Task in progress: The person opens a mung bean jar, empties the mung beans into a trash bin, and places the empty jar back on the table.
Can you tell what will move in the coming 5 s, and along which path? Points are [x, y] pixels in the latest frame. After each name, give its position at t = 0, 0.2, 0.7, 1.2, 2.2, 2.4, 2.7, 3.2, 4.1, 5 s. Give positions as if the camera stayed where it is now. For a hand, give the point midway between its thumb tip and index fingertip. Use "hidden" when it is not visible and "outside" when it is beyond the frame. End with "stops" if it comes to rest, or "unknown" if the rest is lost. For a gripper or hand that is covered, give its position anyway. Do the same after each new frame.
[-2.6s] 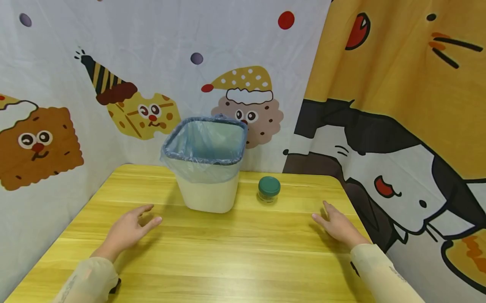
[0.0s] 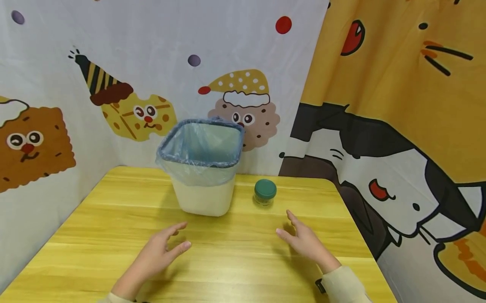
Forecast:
left hand: [189, 234] [193, 234] [199, 240] [206, 246] [209, 250] [209, 251] [209, 251] [210, 252] [212, 255] [212, 256]
right hand: [284, 219] [285, 214] [286, 200] [278, 189] [269, 189] stops

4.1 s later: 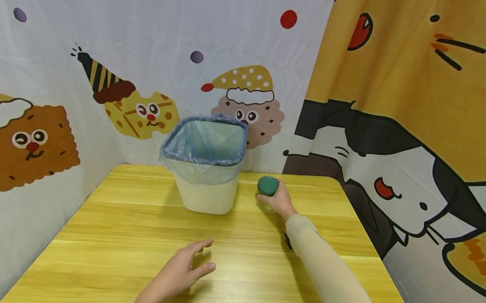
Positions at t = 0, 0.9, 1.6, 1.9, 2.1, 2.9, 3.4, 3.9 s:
mung bean jar with green lid: [268, 189] [269, 189] [269, 189] [269, 189] [270, 189] [273, 189] [276, 187] [279, 187]
right hand: [269, 188] [270, 189] [270, 189] [271, 189] [271, 189] [273, 189] [277, 186] [280, 185]

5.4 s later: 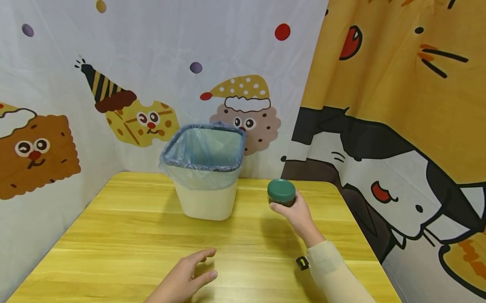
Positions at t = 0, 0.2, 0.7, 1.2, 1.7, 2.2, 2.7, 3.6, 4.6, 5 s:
mung bean jar with green lid: [281, 194] [282, 195] [282, 199] [278, 203] [271, 208] [271, 212] [270, 216] [266, 226] [252, 242] [251, 243]
left hand: [216, 263] [216, 262] [217, 262] [216, 260] [216, 258] [217, 253] [217, 247] [217, 240] [240, 233] [244, 235]
right hand: [278, 196] [278, 198] [278, 201] [274, 206] [266, 211] [265, 215] [265, 219] [261, 228] [248, 247] [248, 248]

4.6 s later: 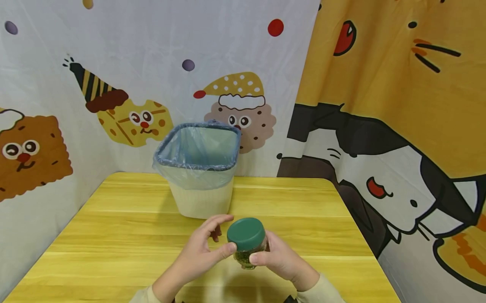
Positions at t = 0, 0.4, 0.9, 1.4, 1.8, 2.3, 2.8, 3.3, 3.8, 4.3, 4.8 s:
mung bean jar with green lid: [248, 241] [247, 242] [244, 248] [243, 250] [242, 251] [242, 251] [242, 250] [243, 249] [241, 254] [241, 252] [241, 249]
left hand: [236, 232] [239, 234] [245, 240] [248, 249] [248, 251] [251, 251] [252, 249] [250, 247] [245, 251] [245, 247] [244, 244]
right hand: [244, 246] [243, 247] [239, 256] [239, 260] [236, 266] [235, 265] [236, 262] [237, 259] [241, 267] [240, 261] [239, 257]

